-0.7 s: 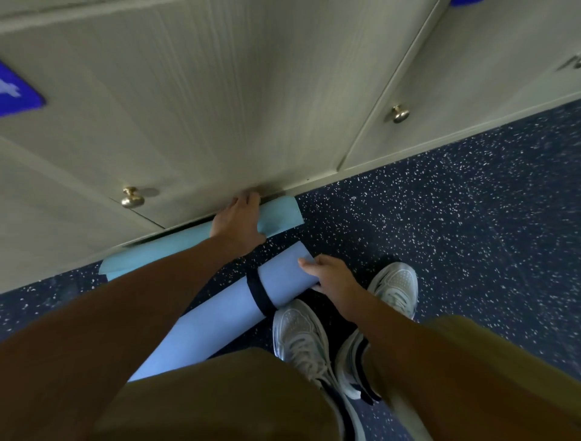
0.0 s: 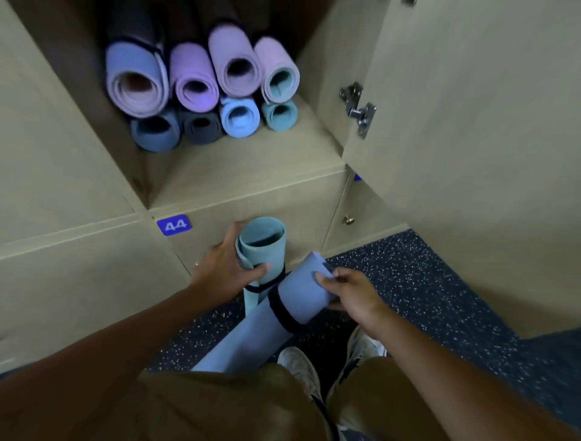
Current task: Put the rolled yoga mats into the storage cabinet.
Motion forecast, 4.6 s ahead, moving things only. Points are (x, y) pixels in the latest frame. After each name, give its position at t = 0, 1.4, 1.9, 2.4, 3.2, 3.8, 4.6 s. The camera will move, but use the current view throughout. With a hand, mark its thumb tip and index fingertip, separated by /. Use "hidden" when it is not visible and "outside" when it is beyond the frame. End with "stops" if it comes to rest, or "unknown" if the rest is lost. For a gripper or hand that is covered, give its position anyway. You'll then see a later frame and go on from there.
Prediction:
teal rolled yoga mat: (261, 268) (243, 288) (199, 281) hidden outside outside outside
light blue rolled yoga mat: (263, 326) (278, 331) (264, 363) (455, 120) (371, 200) (320, 5) outside
left hand: (270, 266)/(252, 225) (250, 291)/(278, 233) (211, 262)/(241, 152) unknown
right hand: (317, 276)/(335, 288) (335, 269)/(353, 226) (380, 220)/(388, 168) unknown

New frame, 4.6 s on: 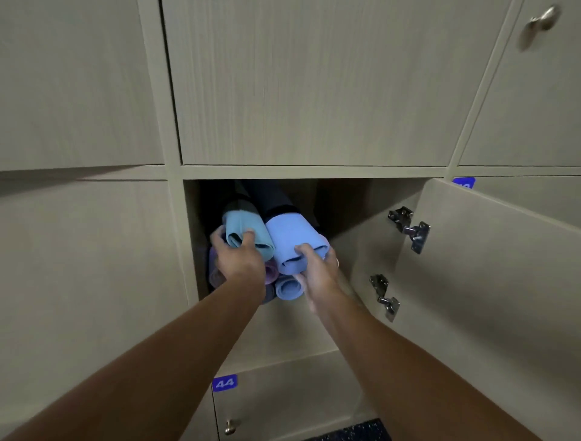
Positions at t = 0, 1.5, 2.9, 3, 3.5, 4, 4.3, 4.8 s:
teal rolled yoga mat: (243, 223) (221, 233) stops
light blue rolled yoga mat: (287, 227) (255, 235) (255, 235) (255, 235) (255, 235) (255, 235) (255, 235) hidden
wooden locker door number 37: (504, 309) (504, 309) (504, 309) (495, 308) (481, 311) (431, 313) (378, 292) (326, 264)
left hand: (246, 229)/(226, 226) (240, 305)/(235, 297) outside outside outside outside outside outside
right hand: (291, 245)/(308, 242) (275, 273)/(288, 262) outside outside outside outside outside (208, 430)/(233, 353)

